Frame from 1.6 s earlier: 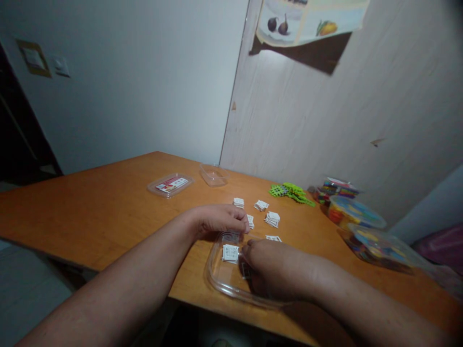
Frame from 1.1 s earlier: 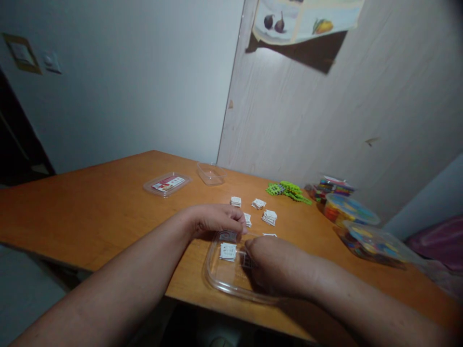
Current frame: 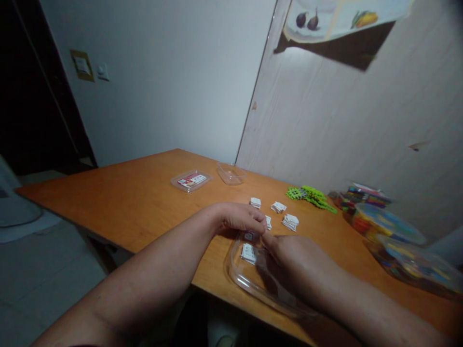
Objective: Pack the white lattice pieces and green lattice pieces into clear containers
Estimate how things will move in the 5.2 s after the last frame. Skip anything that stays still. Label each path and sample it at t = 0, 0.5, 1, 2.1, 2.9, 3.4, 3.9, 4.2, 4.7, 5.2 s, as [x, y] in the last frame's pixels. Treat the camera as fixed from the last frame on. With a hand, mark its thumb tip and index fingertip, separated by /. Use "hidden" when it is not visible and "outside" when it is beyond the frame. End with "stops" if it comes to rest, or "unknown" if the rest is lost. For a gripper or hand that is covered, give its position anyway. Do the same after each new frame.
white lattice piece: [263, 256] [254, 254] [249, 251] [250, 251] [250, 251] [250, 251] [250, 251] [250, 251] [250, 251] hidden
white lattice piece: hidden hidden hidden [291, 244] [280, 230] [253, 239] [269, 208] [267, 210] [263, 225] [246, 250]
left hand: [268, 241]/[265, 236] [264, 240]/[266, 236] [262, 238]/[265, 235] [260, 209]/[250, 210] [263, 213]/[254, 214] [267, 211]/[255, 214] [272, 212]/[266, 210] [270, 212]/[263, 208] [272, 191]/[266, 205] [271, 194]/[265, 204]
right hand: [271, 258]/[265, 249] [256, 264]/[259, 263] [253, 257]/[256, 256] [297, 249]/[300, 246] [291, 231]/[293, 240] [265, 239]/[268, 248] [271, 211]/[275, 217] [264, 215]/[272, 213] [267, 233]/[266, 227] [256, 256]/[256, 258]

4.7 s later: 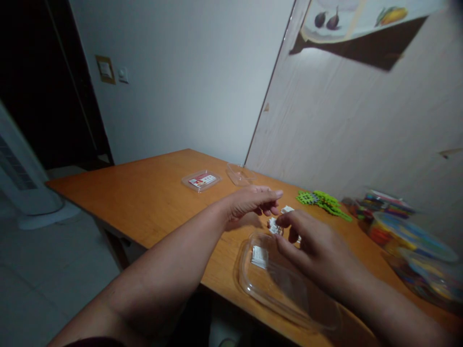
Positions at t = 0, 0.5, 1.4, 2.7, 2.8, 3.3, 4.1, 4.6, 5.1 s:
white lattice piece: [277, 229] [259, 254] [265, 254] [265, 254] [265, 254] [265, 254] [265, 254] [265, 254] [256, 267]
white lattice piece: hidden [294, 236] [297, 237] [313, 258] [312, 259] [282, 247] [256, 280] stops
left hand: [286, 195]/[278, 208] [285, 198]/[277, 207] [282, 203]/[272, 208] [280, 205]/[272, 210] [280, 205]/[272, 209] [278, 200]/[270, 204] [280, 203]/[273, 207] [280, 205]/[273, 208] [284, 213]/[275, 215]
right hand: [279, 237]/[278, 232] [267, 260]/[266, 262] [307, 241]/[304, 243] [307, 262]/[318, 259] [309, 258]/[319, 258] [289, 240]/[288, 247] [273, 256]/[271, 262] [273, 263]/[277, 273] [270, 269]/[274, 281]

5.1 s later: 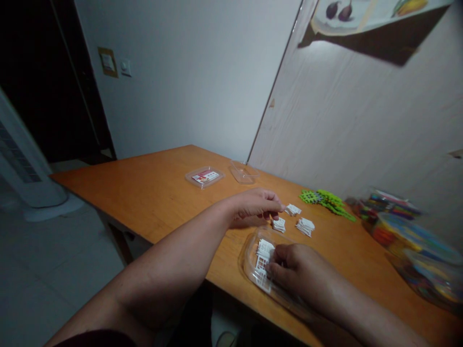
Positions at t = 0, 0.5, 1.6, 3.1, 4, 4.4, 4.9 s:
white lattice piece: [263, 264] [260, 268] [269, 251] [269, 253] [267, 250] [268, 255] [268, 255]
left hand: [289, 211]/[280, 213] [288, 219]/[282, 219] [286, 219]/[282, 219] [287, 219]/[282, 219] [285, 222]/[283, 221] stops
right hand: [274, 267]/[277, 278] [290, 295]/[266, 290] [283, 256]/[285, 265] [282, 262]/[288, 272] [276, 265]/[284, 274] [290, 285]/[290, 297] [280, 288]/[287, 292]

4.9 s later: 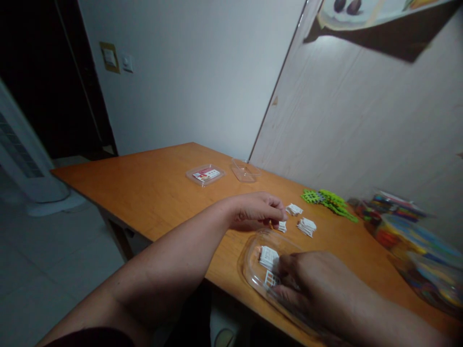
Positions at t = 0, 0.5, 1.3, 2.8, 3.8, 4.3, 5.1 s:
large clear plastic container: [287, 287] [287, 287] [287, 287] [287, 287] [287, 287] [287, 287] [279, 276]
white lattice piece: [271, 280] [272, 281] [273, 253] [268, 253] [263, 238] stops
left hand: [286, 223]/[284, 221] [286, 223]/[284, 221] [286, 223]/[284, 223] [285, 224]/[283, 223] [283, 224]/[282, 224] [275, 205]/[272, 205] [263, 208]/[262, 211]
right hand: [280, 288]/[287, 292] [287, 291]/[285, 288] [288, 255]/[291, 260] [281, 278]/[293, 296] [284, 275]/[288, 290] [322, 239]/[320, 246] [307, 257]/[309, 260]

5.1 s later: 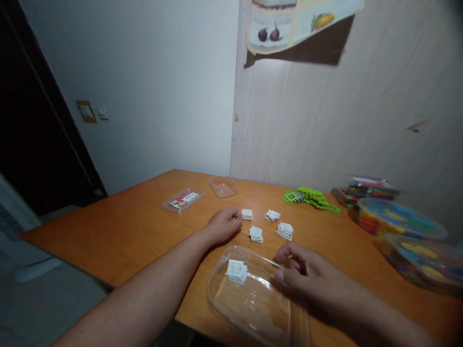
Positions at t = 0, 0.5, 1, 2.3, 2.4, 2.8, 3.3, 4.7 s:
large clear plastic container: [257, 297] [251, 277] [256, 276] stops
white lattice piece: hidden hidden [255, 232] [258, 230] [261, 229] [250, 262] [245, 268] [245, 268]
right hand: [277, 269]/[282, 272] [272, 252]/[275, 259] [271, 229]/[273, 233] [268, 238]/[264, 233] [270, 238]/[268, 235] [261, 273]/[260, 267] [270, 232]/[269, 231] [266, 242]/[261, 238]

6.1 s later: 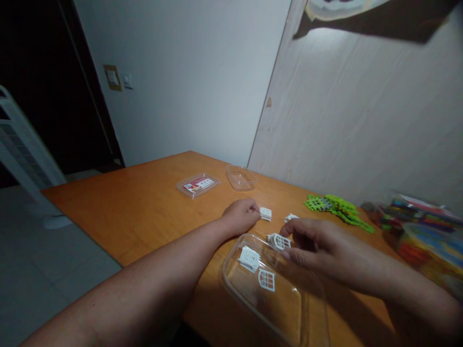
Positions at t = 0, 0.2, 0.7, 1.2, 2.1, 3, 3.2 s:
white lattice piece: [281, 242] [273, 277] [266, 278] [268, 273] [272, 277] stops
white lattice piece: hidden [276, 240] [276, 240] [276, 240] [275, 240] [277, 220] [277, 217]
left hand: [257, 216]/[257, 218] [257, 216]/[257, 218] [258, 216]/[258, 218] [258, 216]/[258, 218] [257, 217]/[257, 219] [275, 216]/[270, 221] [275, 215]/[268, 221]
right hand: [284, 254]/[288, 255] [282, 290]/[287, 288] [284, 298]/[285, 311] [278, 300]/[284, 308] [283, 249]/[278, 245] [281, 217]/[284, 229] [278, 220]/[282, 220]

